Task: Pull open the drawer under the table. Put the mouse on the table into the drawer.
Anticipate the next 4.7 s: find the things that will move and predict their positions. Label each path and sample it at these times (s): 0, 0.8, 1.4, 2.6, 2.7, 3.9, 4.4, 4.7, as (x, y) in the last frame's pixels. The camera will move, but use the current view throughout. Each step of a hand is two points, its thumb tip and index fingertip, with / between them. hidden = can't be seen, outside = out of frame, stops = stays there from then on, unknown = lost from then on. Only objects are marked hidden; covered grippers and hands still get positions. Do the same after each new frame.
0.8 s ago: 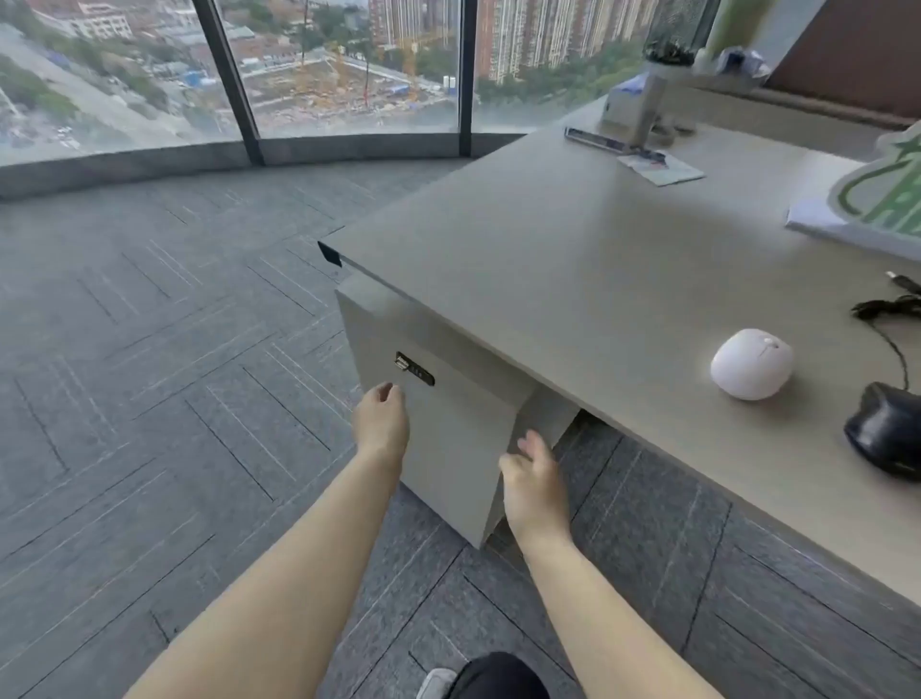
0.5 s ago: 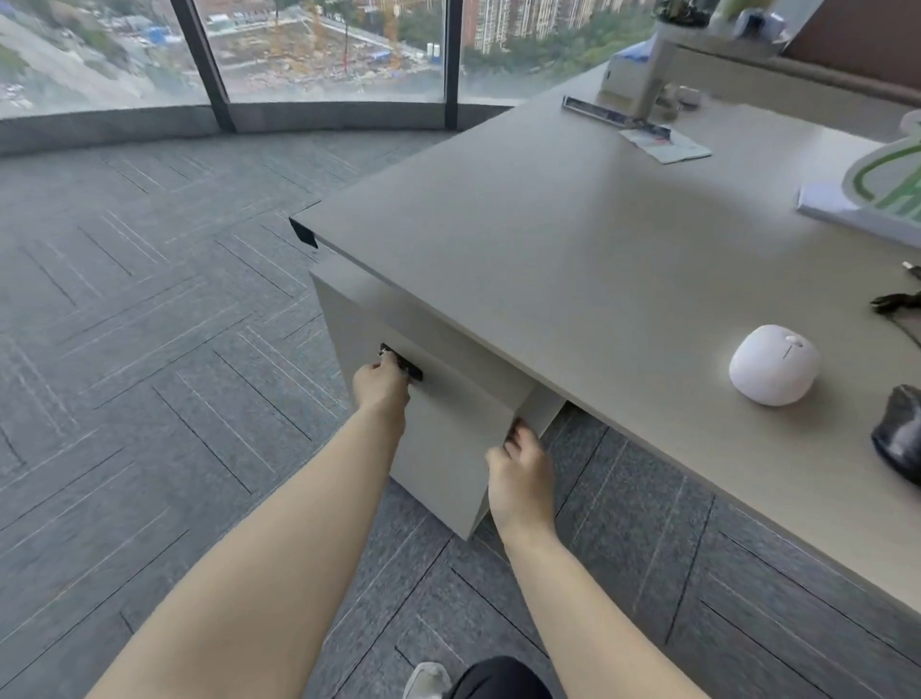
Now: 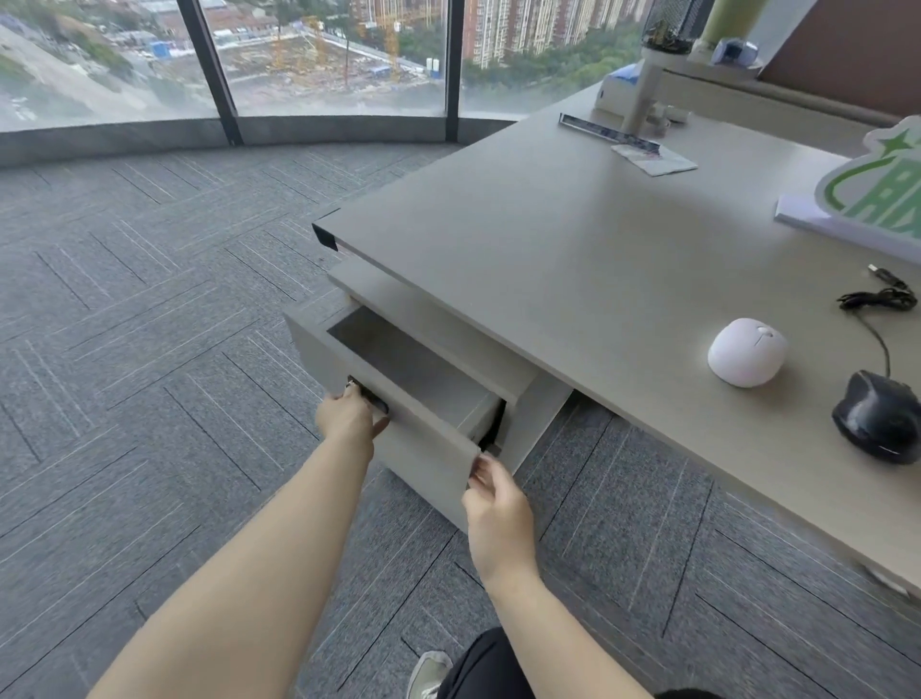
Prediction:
beige drawer: (403, 378) (306, 501) (334, 494) stops
round white wireless mouse: (747, 352) (747, 352) (749, 354) (258, 356) (277, 380) (310, 453) stops
black wired mouse: (878, 415) (878, 415) (861, 401) (439, 333) (403, 361) (404, 436) stops
left hand: (356, 390)/(362, 393) (132, 582)/(147, 575) (756, 369)/(732, 326) (283, 364)/(241, 335) (292, 388)/(255, 364) (773, 390)/(765, 366) outside outside
right hand: (471, 497)/(461, 462) outside/(275, 698) (834, 409)/(882, 376) (428, 362)/(438, 291) (390, 390)/(397, 333) outside outside outside

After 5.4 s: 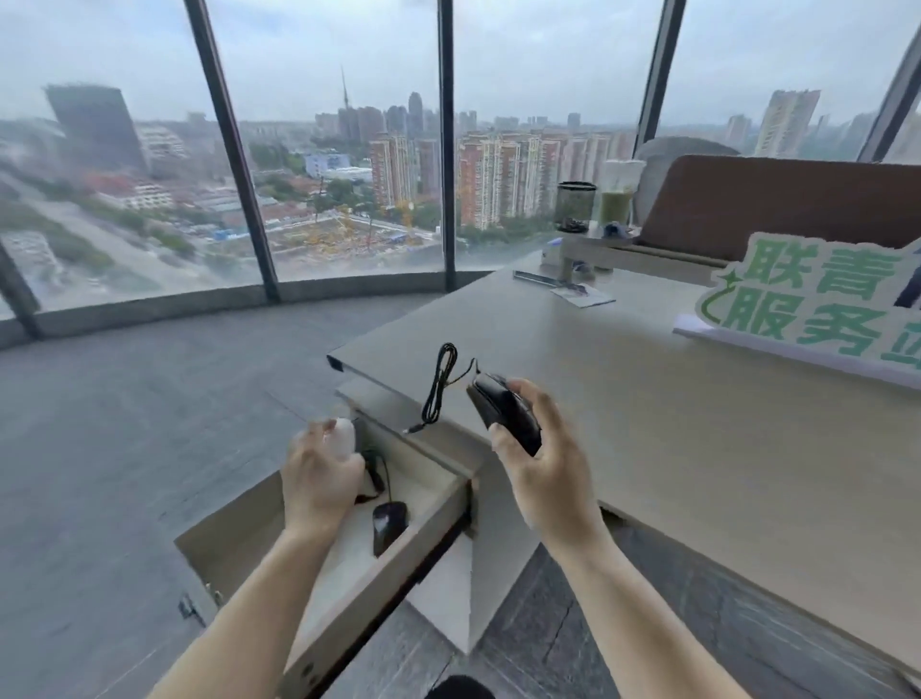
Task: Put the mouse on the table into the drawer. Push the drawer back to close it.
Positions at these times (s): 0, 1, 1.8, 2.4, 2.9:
beige drawer: (343, 555) (343, 555) (323, 545) (375, 490) (404, 471)
slim white wireless mouse: (338, 440) (258, 588) (256, 594) (256, 594) hidden
black wired mouse: (505, 412) (312, 570) (312, 582) (312, 582) hidden
left hand: (346, 461)/(348, 453) (258, 534)/(253, 515) (176, 612)/(214, 588) (317, 495)/(337, 491) (375, 453)/(393, 453)
right hand: (491, 426)/(497, 382) (311, 556)/(322, 539) outside/(284, 685) (398, 548)/(438, 525) (452, 494)/(484, 484)

